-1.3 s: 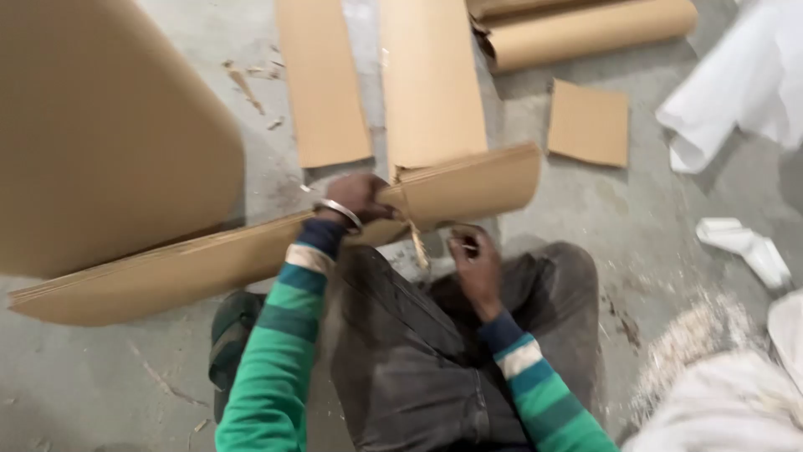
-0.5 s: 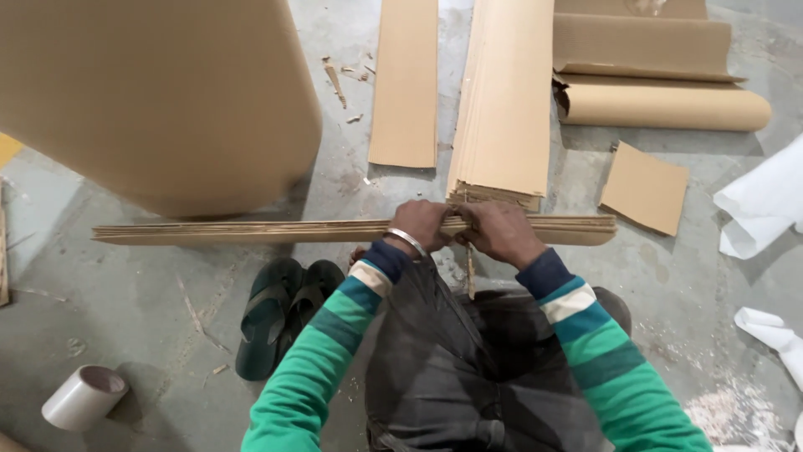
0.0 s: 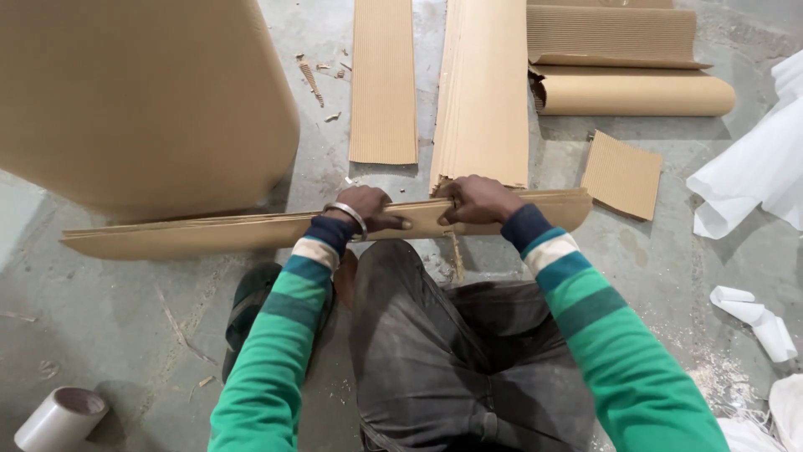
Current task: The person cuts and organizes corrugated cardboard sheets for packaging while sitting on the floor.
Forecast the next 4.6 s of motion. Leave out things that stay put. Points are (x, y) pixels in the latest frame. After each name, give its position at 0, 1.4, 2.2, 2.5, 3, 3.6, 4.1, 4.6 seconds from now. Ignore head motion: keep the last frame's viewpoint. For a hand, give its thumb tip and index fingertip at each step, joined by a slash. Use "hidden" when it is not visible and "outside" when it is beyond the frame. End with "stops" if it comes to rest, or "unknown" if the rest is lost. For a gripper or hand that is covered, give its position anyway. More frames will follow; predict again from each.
bundle of long corrugated cardboard strips: (276, 231) (257, 265) (266, 250) (267, 264) (261, 276) (257, 258) (255, 278) (254, 259)
knife with a tan wrapped handle: (457, 257) (457, 257) (457, 257) (457, 257) (457, 257) (464, 221) (452, 230) (452, 245)
left hand: (410, 228)/(380, 216) (401, 224)/(379, 223) (402, 232)/(399, 201) (406, 236)/(403, 217) (416, 234)/(404, 213) (418, 238)/(408, 221) (414, 239)/(403, 222) (410, 246)/(402, 227)
right hand: (441, 226)/(440, 203) (411, 218)/(411, 212) (419, 214)/(417, 210) (414, 212)/(413, 211) (428, 193)/(421, 179) (470, 232)/(463, 221) (457, 243)/(462, 235) (458, 270)/(463, 249)

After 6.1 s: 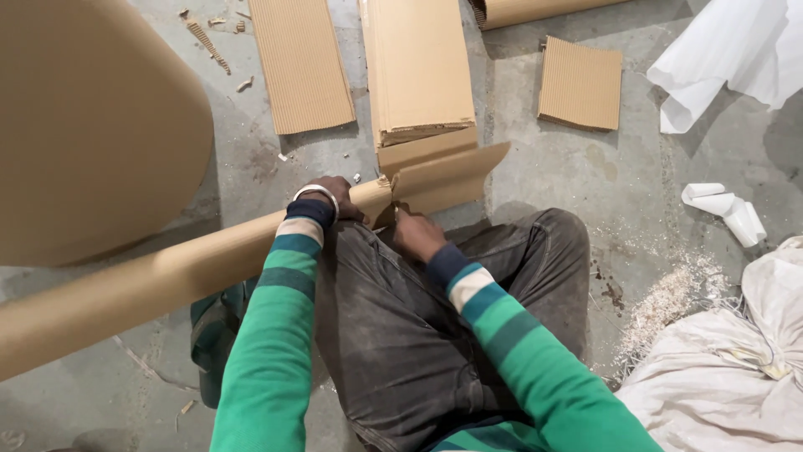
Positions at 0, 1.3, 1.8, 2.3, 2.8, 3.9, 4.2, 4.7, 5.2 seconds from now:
bundle of long corrugated cardboard strips: (188, 265) (188, 256) (188, 252) (180, 249) (177, 259) (177, 246) (178, 247) (173, 252) (177, 245)
knife with a tan wrapped handle: (397, 211) (397, 213) (405, 243) (400, 241) hidden hidden (404, 248) (394, 224) (393, 220)
right hand: (401, 229)/(401, 219) (400, 234)/(402, 224) (411, 261)/(415, 247) (403, 252)/(408, 247) (387, 240)/(393, 229) (394, 233)/(394, 226) (408, 263)/(412, 256) (395, 240)/(394, 233) (395, 233)/(392, 220)

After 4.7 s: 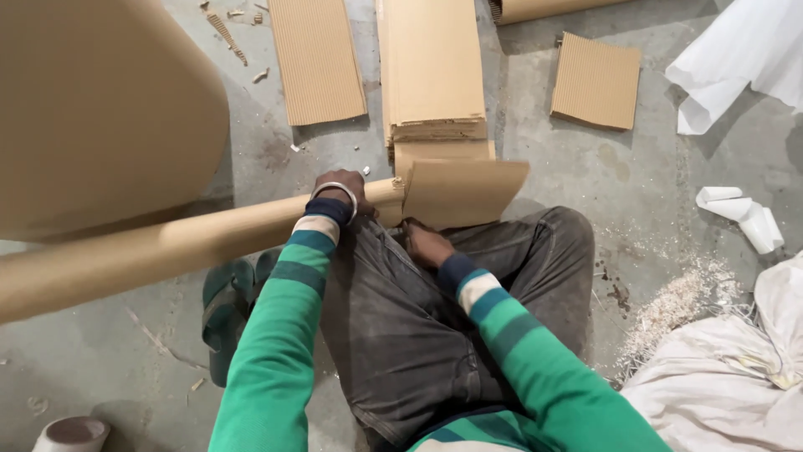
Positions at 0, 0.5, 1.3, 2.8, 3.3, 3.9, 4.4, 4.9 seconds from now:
bundle of long corrugated cardboard strips: (188, 244) (193, 237) (193, 236) (157, 335) (138, 366) (209, 348) (444, 111) (462, 152)
knife with a tan wrapped handle: (405, 225) (405, 220) (409, 227) hidden hidden (445, 284) stops
left hand: (374, 220)/(355, 199) (374, 221)/(356, 198) (373, 215)/(356, 193) (319, 296)/(275, 238) (221, 382)/(159, 291) (283, 384)/(218, 317) (163, 342)/outside (400, 162)/(422, 150)
right hand: (407, 240)/(405, 234) (407, 234)/(404, 220) (414, 239)/(411, 226) (344, 282)/(338, 234) (321, 301)/(315, 270) (434, 261)/(423, 212) (727, 108)/outside (600, 276)/(573, 248)

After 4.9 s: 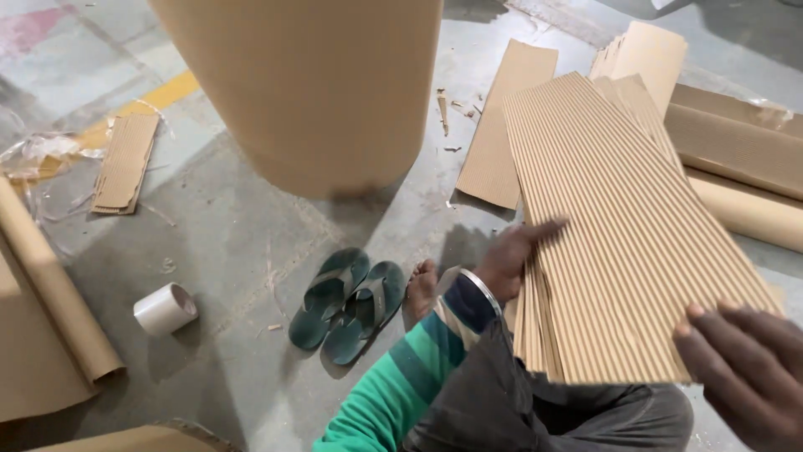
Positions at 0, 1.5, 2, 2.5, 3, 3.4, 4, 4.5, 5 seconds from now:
bundle of long corrugated cardboard strips: (609, 232) (501, 105) (516, 98) (514, 108) (515, 108) (502, 112) (532, 138) (579, 102) (504, 121)
left hand: (558, 221)/(569, 225) (446, 214)/(434, 191) (460, 217)/(424, 172) (454, 218)/(447, 207) (453, 231)/(445, 216) (466, 199)/(462, 191) (482, 173)/(478, 177) (447, 259)/(438, 245) (450, 276)/(439, 245)
right hand: (687, 370)/(675, 329) (492, 230)/(526, 205) (488, 239)/(494, 227) (485, 238)/(491, 227) (483, 242)/(489, 232) (500, 210)/(510, 198) (520, 255)/(536, 232) (569, 176)/(579, 158) (514, 185)/(510, 183)

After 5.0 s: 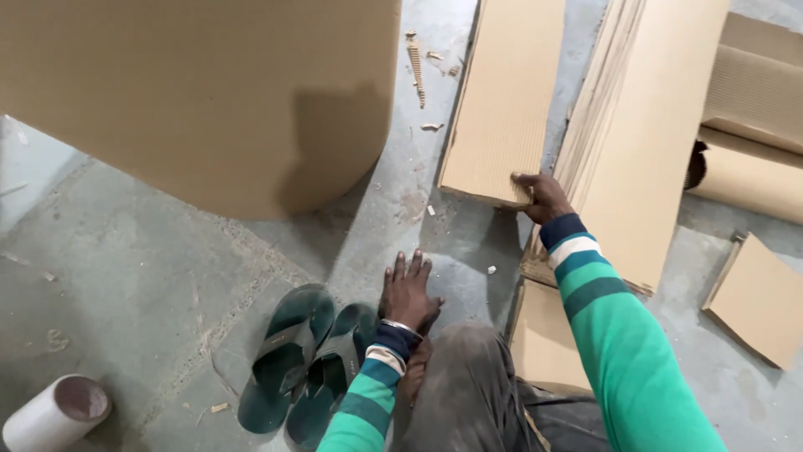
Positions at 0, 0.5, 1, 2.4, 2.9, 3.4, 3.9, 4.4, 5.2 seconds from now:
bundle of long corrugated cardboard strips: (504, 88) (506, 98) (504, 100) (500, 131) stops
bundle of square corrugated cardboard pieces: (547, 334) (547, 334) (547, 334) (547, 334) (521, 335) (529, 335) (547, 338) (557, 353) (593, 355)
left hand: (442, 300)/(427, 260) (436, 299)/(424, 258) (437, 301)/(425, 257) (424, 300)/(412, 257) (506, 296)/(482, 261) (527, 332)/(473, 294) (502, 295)/(474, 304) (501, 301)/(518, 300) (560, 355)/(561, 321)
right hand: (516, 174)/(511, 169) (521, 171)/(519, 163) (512, 175)/(513, 166) (507, 255)/(523, 232) (567, 343)/(599, 343) (572, 342)/(588, 344) (595, 361)/(613, 340) (590, 408)/(604, 383) (623, 385)/(649, 355)

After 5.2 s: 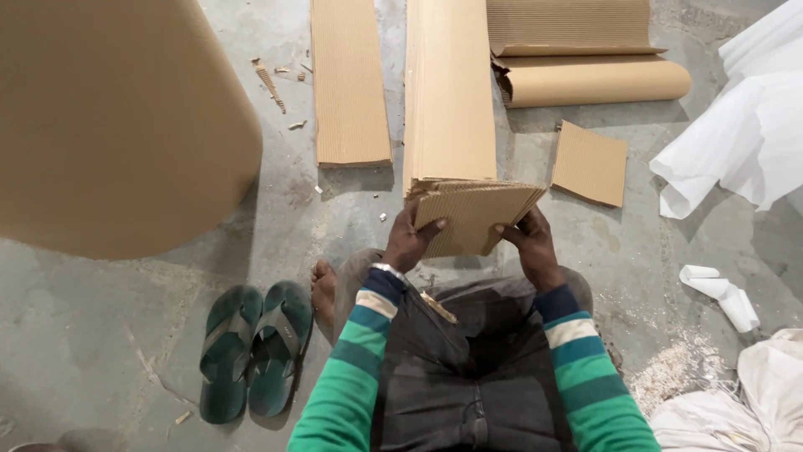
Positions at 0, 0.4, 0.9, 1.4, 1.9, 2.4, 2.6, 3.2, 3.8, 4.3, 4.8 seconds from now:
bundle of square corrugated cardboard pieces: (472, 216) (470, 228) (467, 231) (470, 231) (472, 234) (475, 208) (478, 210) (608, 152) (585, 154) (582, 151) (582, 141)
left hand: (445, 222)/(440, 200) (437, 240)/(430, 215) (439, 237)/(424, 201) (440, 242)/(436, 218) (448, 242)/(440, 231) (444, 226)/(442, 215) (444, 224)/(443, 213) (450, 237)/(445, 232) (453, 246)/(446, 242) (453, 245)/(447, 242) (411, 171)/(397, 168)
right hand: (497, 227)/(506, 199) (491, 243)/(494, 223) (483, 253)/(484, 241) (485, 252)/(487, 236) (493, 249)/(491, 234) (510, 259)/(511, 246) (508, 257)/(508, 248) (612, 185)/(614, 183) (588, 186)/(591, 184) (589, 190)/(587, 192) (496, 165)/(492, 163)

